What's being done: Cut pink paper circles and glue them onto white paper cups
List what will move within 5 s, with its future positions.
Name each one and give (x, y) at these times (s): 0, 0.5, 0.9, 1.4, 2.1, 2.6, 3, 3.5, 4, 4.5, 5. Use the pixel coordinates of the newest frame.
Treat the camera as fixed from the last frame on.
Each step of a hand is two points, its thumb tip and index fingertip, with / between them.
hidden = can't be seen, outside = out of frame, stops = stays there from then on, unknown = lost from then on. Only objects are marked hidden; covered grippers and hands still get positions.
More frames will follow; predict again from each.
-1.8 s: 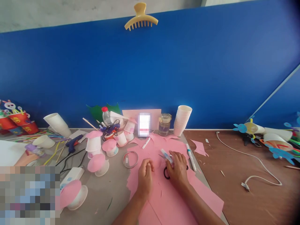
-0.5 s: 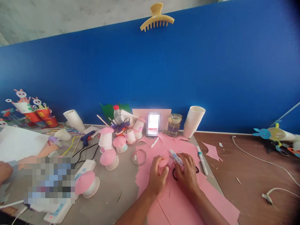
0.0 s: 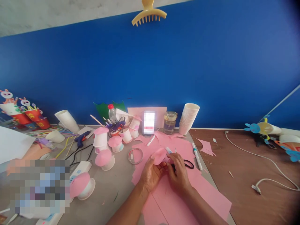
pink paper circle: (159, 156) (162, 161) (160, 160) (159, 160) (160, 160) (159, 160) (157, 157) (155, 152) stops
white paper cup: hidden hidden hidden hidden (189, 110) (193, 101) (172, 137) (167, 150) (160, 163) (169, 172) (171, 174)
left hand: (154, 155)/(159, 157) (162, 159)/(164, 158) (159, 158)/(160, 155) (158, 157)/(157, 158) stops
right hand: (170, 164)/(167, 156) (173, 162)/(169, 155) (175, 158)/(172, 152) (182, 137)/(177, 137) (193, 110)/(190, 110) (198, 97)/(196, 98) (179, 131)/(179, 132) (171, 145)/(170, 146) (164, 153)/(164, 156) (171, 150)/(168, 149) (171, 153)/(169, 147)

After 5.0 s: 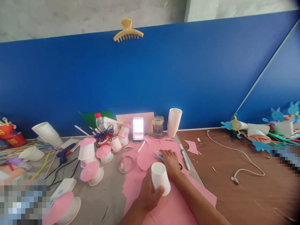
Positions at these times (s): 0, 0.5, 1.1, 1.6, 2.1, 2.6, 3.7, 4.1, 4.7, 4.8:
white paper cup: (160, 178) (162, 175) (153, 163) (160, 169) (158, 170) (156, 171) (142, 175) (143, 174) (160, 172) (160, 172)
white marker with pink tip: (141, 146) (141, 146) (141, 146) (141, 146) (141, 146) (141, 146) (142, 148) (162, 139) (159, 157) (159, 158)
small white and blue tube: (160, 156) (162, 151) (163, 149) (159, 152) stops
left hand: (163, 185)/(161, 169) (165, 185)/(162, 169) (152, 169)/(147, 161) (164, 183)/(158, 165) (165, 184)/(161, 167) (164, 183)/(160, 167) (160, 183)/(156, 162) (161, 180)/(154, 161) (153, 170)/(150, 162) (151, 169)/(151, 164)
right hand: (161, 158)/(159, 152) (165, 153)/(162, 147) (168, 151)/(164, 148) (163, 153)/(160, 150) (162, 155)/(159, 150) (161, 155)/(158, 152) (146, 146)/(142, 148) (163, 134)/(165, 138) (162, 153)/(162, 154) (162, 154)/(162, 154)

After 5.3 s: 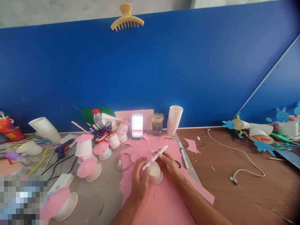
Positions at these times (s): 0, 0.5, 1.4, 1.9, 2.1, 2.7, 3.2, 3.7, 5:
white marker with pink tip: (156, 157) (157, 159) (158, 156) (156, 154) (157, 155) (157, 154) (156, 156) (157, 153) (167, 146)
left hand: (147, 166)/(148, 162) (146, 165)/(149, 165) (152, 165)/(154, 164) (153, 167)/(154, 169) (154, 167)/(152, 168) (152, 164)/(152, 173) (154, 168)/(154, 170) (150, 164)/(153, 172) (146, 162)/(148, 172)
right hand: (160, 155)/(159, 153) (156, 160)/(155, 159) (154, 156)/(155, 162) (151, 160)/(152, 162) (151, 160)/(153, 163) (152, 157)/(153, 163) (152, 156)/(154, 163) (153, 154)/(153, 162) (165, 146)/(162, 152)

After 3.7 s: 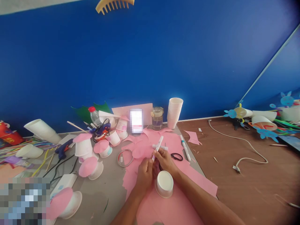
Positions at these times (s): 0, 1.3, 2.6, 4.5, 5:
white paper cup: (165, 184) (165, 184) (161, 193) (141, 164) (142, 162)
white marker with pink tip: (158, 148) (168, 140) (175, 187) (154, 166) (155, 164)
small white marker cap: hidden (149, 157) (149, 151) hidden hidden
left hand: (152, 159)/(155, 167) (148, 158)/(150, 167) (148, 161)/(148, 155) unknown
right hand: (154, 150)/(155, 157) (166, 140)/(164, 146) (169, 203)/(162, 168) (146, 167)/(151, 151) unknown

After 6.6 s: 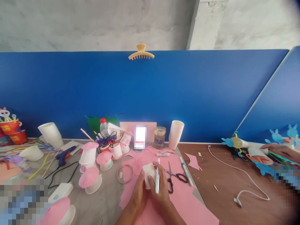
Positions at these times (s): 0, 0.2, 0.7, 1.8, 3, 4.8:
white marker with pink tip: (157, 178) (159, 177) (162, 177) (159, 179) (160, 179) (170, 177)
left hand: (147, 172)/(151, 166) (149, 173)/(151, 166) (147, 171)/(150, 166) (149, 172)/(152, 168) (148, 172)/(153, 169) (145, 169)/(156, 173)
right hand: (151, 176)/(155, 164) (152, 176)/(154, 164) (156, 172)/(156, 163) (154, 173)/(154, 165) (155, 174)/(154, 165) (160, 170)/(156, 171)

